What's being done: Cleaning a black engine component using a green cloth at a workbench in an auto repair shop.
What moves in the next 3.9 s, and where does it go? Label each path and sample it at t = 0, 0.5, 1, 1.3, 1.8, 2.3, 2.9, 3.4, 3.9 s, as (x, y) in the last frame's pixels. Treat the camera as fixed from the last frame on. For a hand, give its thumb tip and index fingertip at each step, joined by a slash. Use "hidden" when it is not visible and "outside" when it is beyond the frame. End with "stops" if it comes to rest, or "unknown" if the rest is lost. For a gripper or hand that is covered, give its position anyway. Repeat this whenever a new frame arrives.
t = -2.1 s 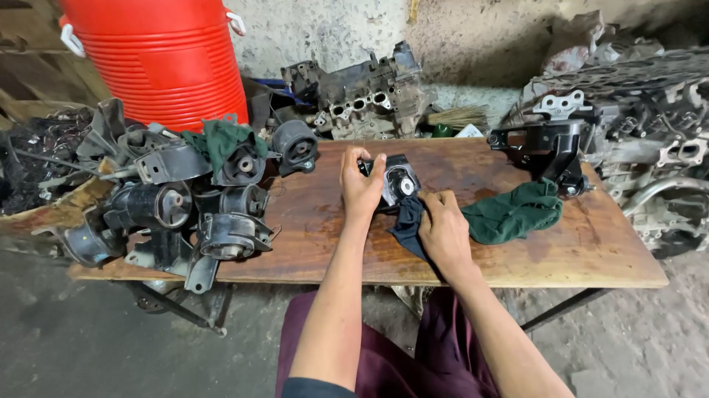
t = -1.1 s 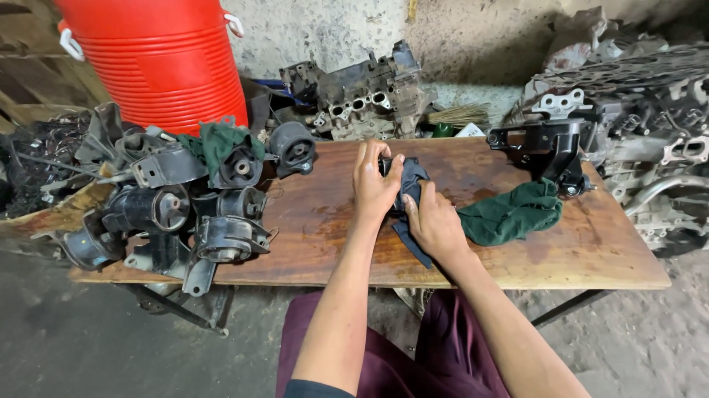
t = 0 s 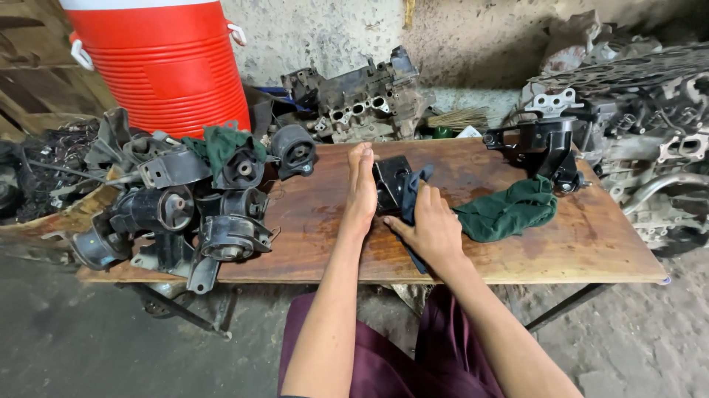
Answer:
black engine mount: (392, 185) (398, 185) (405, 193) (399, 189) (398, 185) (401, 190) (401, 207) (406, 209) (391, 211)
dark blue cloth: (412, 210) (420, 220) (422, 244) (421, 241) (418, 237) (418, 233) (434, 227) (444, 228) (442, 218)
left hand: (369, 153)/(371, 145) (377, 130)/(372, 121) (394, 141)/(382, 130) (375, 159)/(371, 161) (412, 196)/(404, 177) (385, 172)/(403, 171) (408, 177)/(411, 170) (428, 193)/(403, 186) (412, 174)/(382, 189)
right hand: (389, 221)/(420, 186) (390, 215)/(419, 205) (401, 219)/(417, 208) (398, 218)/(416, 209) (395, 206)/(415, 209) (389, 221)/(423, 214) (427, 181)/(427, 192) (464, 187)/(459, 185) (467, 183)/(462, 170)

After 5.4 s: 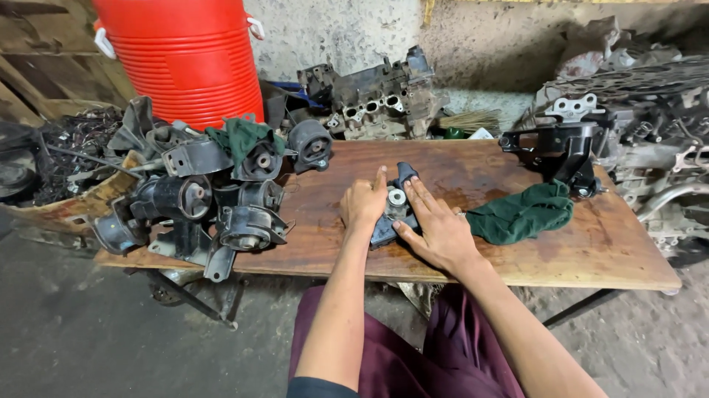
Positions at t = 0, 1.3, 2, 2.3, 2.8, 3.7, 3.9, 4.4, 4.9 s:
dark blue cloth: (409, 190) (413, 196) (415, 198) (417, 210) (422, 205) (409, 202) (426, 213) (434, 223) (422, 211)
left hand: (385, 168)/(383, 200) (382, 170)/(385, 200) (390, 172)/(381, 198) (392, 173)/(384, 201) (387, 171)/(380, 197) (391, 173)/(383, 200) (391, 174)/(382, 202) (427, 187)/(410, 184) (388, 174)/(376, 180)
right hand: (397, 225)/(405, 185) (397, 239)/(409, 192) (395, 237)/(411, 195) (398, 236)/(407, 186) (400, 268)/(413, 210) (387, 245)/(407, 182) (397, 271)/(418, 208) (426, 242)/(426, 224) (434, 197)/(431, 183)

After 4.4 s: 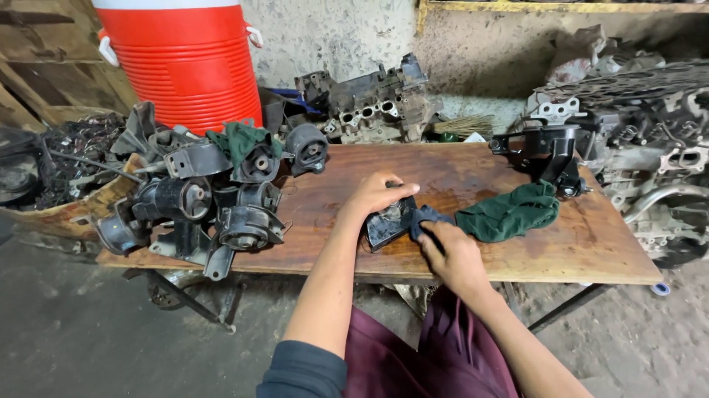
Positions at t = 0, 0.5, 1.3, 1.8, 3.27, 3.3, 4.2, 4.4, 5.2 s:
black engine mount: (389, 219) (381, 211) (381, 215) (383, 211) (381, 209) stops
dark blue cloth: (427, 222) (415, 210) (395, 205) (399, 218) (397, 193) (396, 193) (381, 204) (384, 206) (380, 210)
left hand: (419, 187)/(404, 185) (383, 176)/(371, 182) (386, 179)/(381, 180) (385, 180)/(379, 181) (369, 179)/(353, 184) (371, 179)/(351, 181) (370, 183)/(368, 178) stops
right hand: (420, 241)/(419, 223) (426, 197)/(424, 183) (397, 206)/(395, 199) (401, 222)/(399, 213) (403, 197)/(400, 189) (402, 195)/(400, 188) (374, 219)/(371, 215) (387, 214)/(383, 207) (376, 230)/(370, 219)

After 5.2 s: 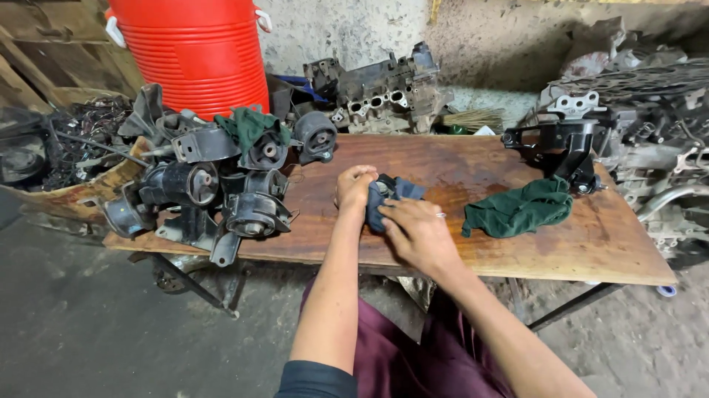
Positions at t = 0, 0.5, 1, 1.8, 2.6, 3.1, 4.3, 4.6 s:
dark blue cloth: (390, 202) (457, 192) (430, 198) (399, 196) (402, 203) (415, 201) (412, 210) (411, 212)
left hand: (375, 174)/(375, 170) (360, 177)/(363, 175) (378, 172)/(373, 176) (387, 168)/(376, 180) (374, 165)/(371, 179) (386, 163)/(378, 164) (381, 135)/(400, 163) (376, 134)/(394, 163)
right hand: (385, 222)/(379, 210) (484, 177)/(479, 169) (433, 179)/(435, 168) (397, 210)/(394, 173) (401, 190)/(390, 184) (413, 176)/(406, 169) (407, 192)/(398, 184) (409, 197)/(399, 187)

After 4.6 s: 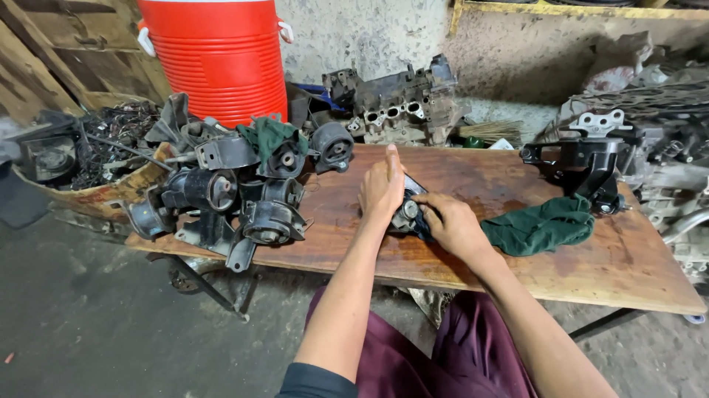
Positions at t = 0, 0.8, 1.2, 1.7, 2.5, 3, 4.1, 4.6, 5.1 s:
dark blue cloth: (424, 224) (423, 225) (420, 239) (428, 248) (414, 252) (421, 248) (423, 257) (422, 254) (430, 253)
left hand: (391, 147)/(409, 175) (394, 148)/(411, 176) (398, 147)/(414, 177) (395, 148)/(407, 175) (405, 171)/(399, 173) (408, 173)/(401, 174) (399, 174)/(393, 176) (393, 173)/(386, 176) (385, 177)/(380, 179)
right hand: (422, 209)/(412, 199) (427, 220)/(411, 199) (429, 225)/(415, 201) (421, 239)/(424, 217) (417, 233)/(413, 217) (420, 217)/(415, 205) (416, 228)/(416, 221) (417, 221)/(413, 212) (435, 221)/(430, 211)

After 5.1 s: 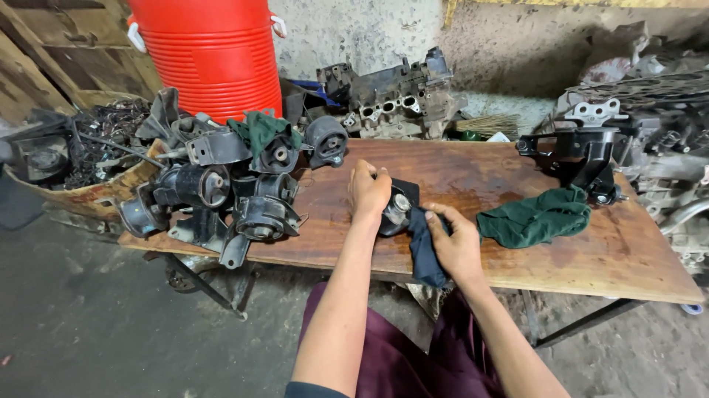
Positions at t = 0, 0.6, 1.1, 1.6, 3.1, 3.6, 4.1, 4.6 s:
black engine mount: (397, 207) (407, 207) (412, 208) (405, 202) (414, 203) stops
dark blue cloth: (427, 247) (413, 247) (412, 251) (418, 237) (418, 248) (415, 240) (416, 245) (417, 234)
left hand: (380, 170)/(375, 173) (393, 169)/(389, 176) (398, 169)/(391, 172) (402, 164)/(396, 165) (415, 163)/(409, 164) stops
right hand: (431, 214)/(425, 204) (424, 230)/(426, 203) (420, 236)/(422, 224) (415, 214)/(410, 196) (429, 232)/(414, 225) (419, 222)/(417, 207) (425, 229)/(412, 219) (420, 236)/(425, 224)

